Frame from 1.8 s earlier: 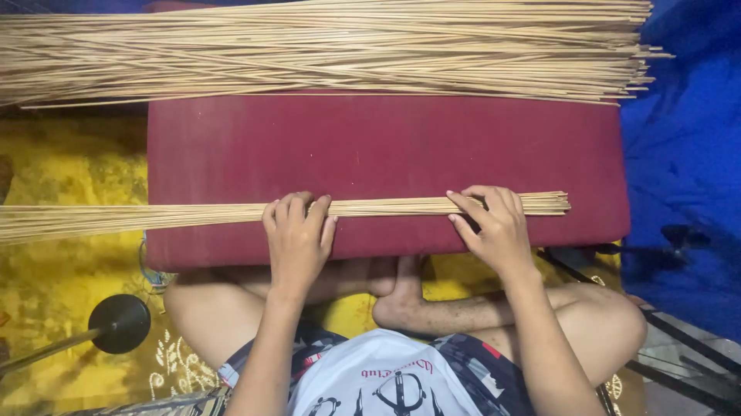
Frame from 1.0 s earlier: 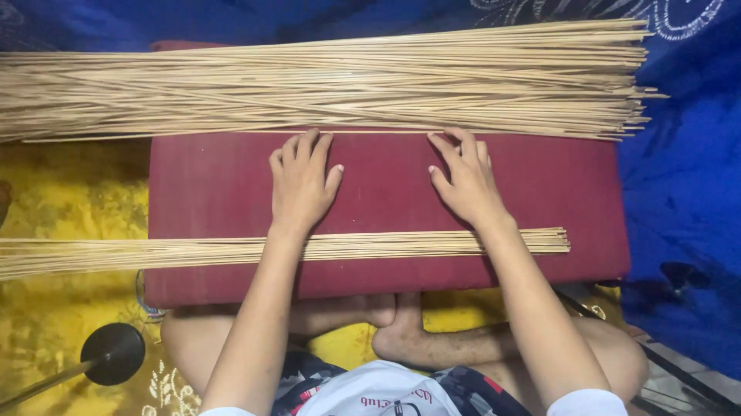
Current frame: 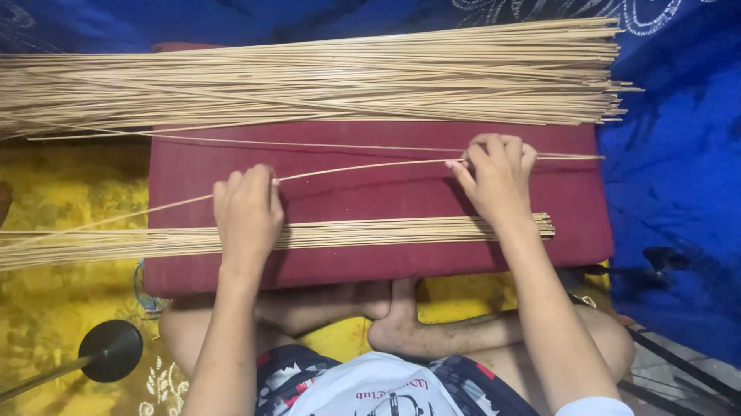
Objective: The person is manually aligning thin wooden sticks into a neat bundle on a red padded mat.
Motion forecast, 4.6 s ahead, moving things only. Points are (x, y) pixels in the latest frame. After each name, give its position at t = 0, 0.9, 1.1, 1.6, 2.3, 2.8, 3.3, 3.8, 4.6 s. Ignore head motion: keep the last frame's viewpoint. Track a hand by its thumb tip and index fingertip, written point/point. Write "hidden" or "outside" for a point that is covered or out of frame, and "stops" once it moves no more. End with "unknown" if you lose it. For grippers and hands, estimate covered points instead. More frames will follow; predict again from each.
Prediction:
thin wooden stick: (301, 176) (275, 193) (260, 189) (280, 189) (297, 203) (302, 226) (281, 243) (289, 249) (327, 259)
thin wooden stick: (318, 146) (252, 230) (252, 230) (322, 243) hidden hidden hidden hidden hidden
left hand: (274, 184)/(269, 183) (301, 192)/(299, 191) (273, 193)/(271, 188) (274, 196)/(274, 193) (295, 210)/(295, 207) (308, 231)/(308, 226) (310, 246)/(311, 241) (348, 253)/(343, 251) (296, 259)/(299, 259)
right hand: (453, 165)/(467, 162) (431, 180)/(434, 155) (400, 255)/(401, 237) (407, 238)/(409, 232) (448, 139)/(440, 131) (480, 205)/(472, 197) (455, 237)/(445, 227) (431, 254)/(424, 251) (488, 244)/(478, 241)

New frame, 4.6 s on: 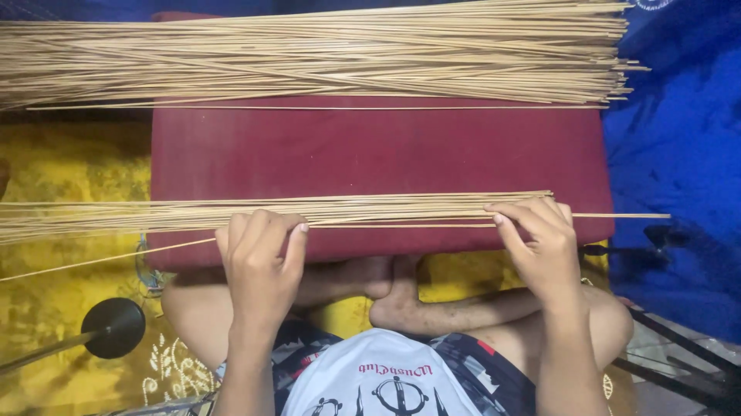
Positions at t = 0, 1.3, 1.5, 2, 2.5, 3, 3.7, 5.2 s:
small bundle of thin wooden sticks: (276, 211) (276, 211) (276, 211) (276, 211) (276, 211) (276, 211) (276, 211) (301, 214)
thin wooden stick: (336, 226) (375, 232) (403, 225) (391, 229) (385, 236) (351, 232) (323, 241) hidden
left hand: (304, 228)/(307, 228) (361, 237)/(356, 236) (281, 227)/(277, 228) (297, 235)/(296, 234) (314, 241)/(312, 242) (261, 242)/(260, 240) (355, 244)/(353, 244) (313, 208)/(310, 206)
right hand: (495, 216)/(485, 212) (395, 232)/(396, 231) (453, 215)/(452, 214) (443, 227)/(440, 232) (440, 224)/(443, 236) (467, 226)/(472, 230) (409, 238)/(413, 241) (464, 204)/(457, 199)

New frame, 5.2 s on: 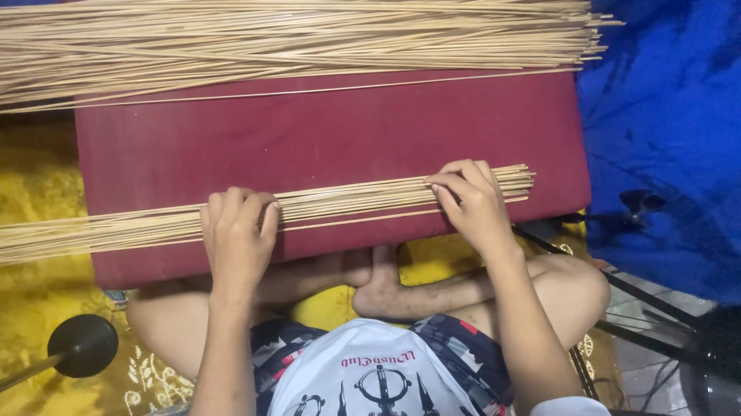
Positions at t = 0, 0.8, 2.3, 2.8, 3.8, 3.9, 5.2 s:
small bundle of thin wooden sticks: (264, 213) (257, 215) (248, 213) stops
thin wooden stick: (295, 92) (295, 92) (274, 113) (309, 154) (265, 211) (262, 215) (266, 233)
left hand: (275, 206)/(272, 205) (289, 220)/(286, 205) (265, 121)/(257, 112) (283, 166)/(278, 163) (302, 210)/(297, 219) (282, 210)/(279, 221) (265, 231)/(259, 241)
right hand: (436, 186)/(429, 182) (433, 201)/(428, 189) (418, 112)/(414, 92) (429, 130)/(427, 127) (434, 194)/(438, 188) (452, 187)/(455, 170) (472, 213)/(489, 186)

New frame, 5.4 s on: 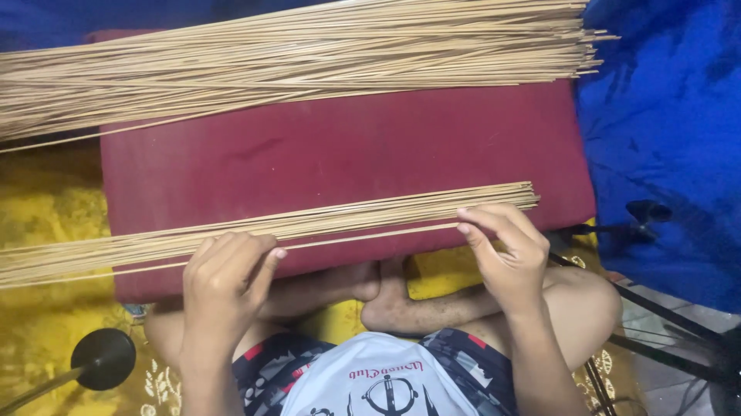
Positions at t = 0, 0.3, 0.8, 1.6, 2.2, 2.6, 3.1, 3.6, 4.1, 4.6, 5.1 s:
thin wooden stick: (266, 251) (257, 258) (261, 248) (294, 251) (311, 250) (311, 251) (330, 248) (341, 243) (349, 241) (346, 232) (359, 230)
left hand: (280, 246)/(273, 253) (304, 246)/(297, 256) (301, 241)/(301, 240) (300, 248)/(299, 248) (303, 254)/(305, 252) (279, 259)/(275, 259) (286, 258)/(281, 259) (318, 241)/(317, 244) (287, 238)/(300, 249) (227, 254)/(252, 278) (264, 256)/(253, 232)
right hand: (462, 220)/(462, 212) (456, 220)/(444, 225) (430, 224)/(420, 225) (417, 226)/(417, 226) (398, 232)/(397, 234) (447, 220)/(446, 224) (434, 222)/(438, 227) (432, 225)/(435, 231) (459, 217)/(460, 232) (491, 211)/(489, 221) (496, 215)/(494, 226)

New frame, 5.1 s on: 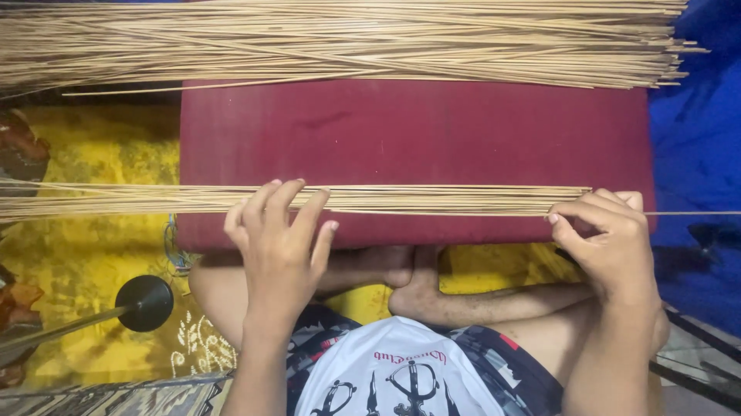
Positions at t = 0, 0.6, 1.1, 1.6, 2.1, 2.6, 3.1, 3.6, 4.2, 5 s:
thin wooden stick: (411, 213) (414, 228) (418, 232) (418, 238) (425, 237) (423, 236) (419, 229) (386, 216) (311, 212) hidden
left hand: (328, 221)/(324, 195) (366, 234)/(362, 230) (374, 231)/(369, 231) (429, 236)/(429, 236) (412, 227)/(414, 232) (417, 223)/(415, 230) (409, 231)/(407, 231) (291, 216)/(289, 216) (269, 206)/(267, 210) (287, 201)/(286, 202)
right hand: (557, 216)/(553, 225) (492, 220)/(487, 219) (471, 227)/(470, 227) (449, 235)/(453, 238) (454, 233)/(454, 237) (447, 234)/(450, 237) (443, 230)/(442, 229) (460, 217)/(454, 211) (475, 207)/(471, 204) (480, 197)/(472, 191)

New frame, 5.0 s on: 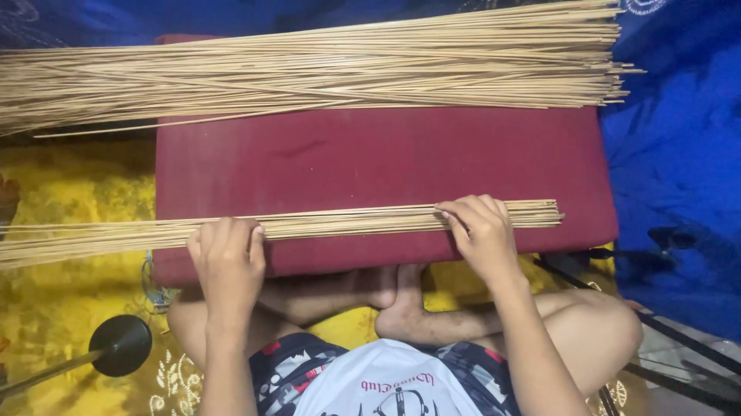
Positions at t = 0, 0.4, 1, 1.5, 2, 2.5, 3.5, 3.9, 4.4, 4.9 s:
small bundle of thin wooden sticks: (280, 226) (277, 225) (260, 223) (268, 226) (232, 233) (240, 231) (249, 228) (246, 235) (247, 229) (249, 218)
left hand: (259, 230)/(258, 231) (277, 233)/(265, 212) (293, 238)/(281, 216) (292, 240)/(278, 221) (248, 224)/(238, 243) (258, 224)/(246, 237) (272, 215)/(267, 228) (288, 222)/(282, 233) (308, 236)/(299, 224) (309, 224)/(305, 214)
right hand: (447, 214)/(438, 209) (456, 214)/(451, 204) (441, 230)/(442, 211) (442, 232)/(451, 213) (532, 182)/(516, 168) (570, 166)/(531, 152) (586, 147)/(557, 125) (440, 232)/(440, 207) (430, 231)/(435, 209) (438, 217)/(433, 202)

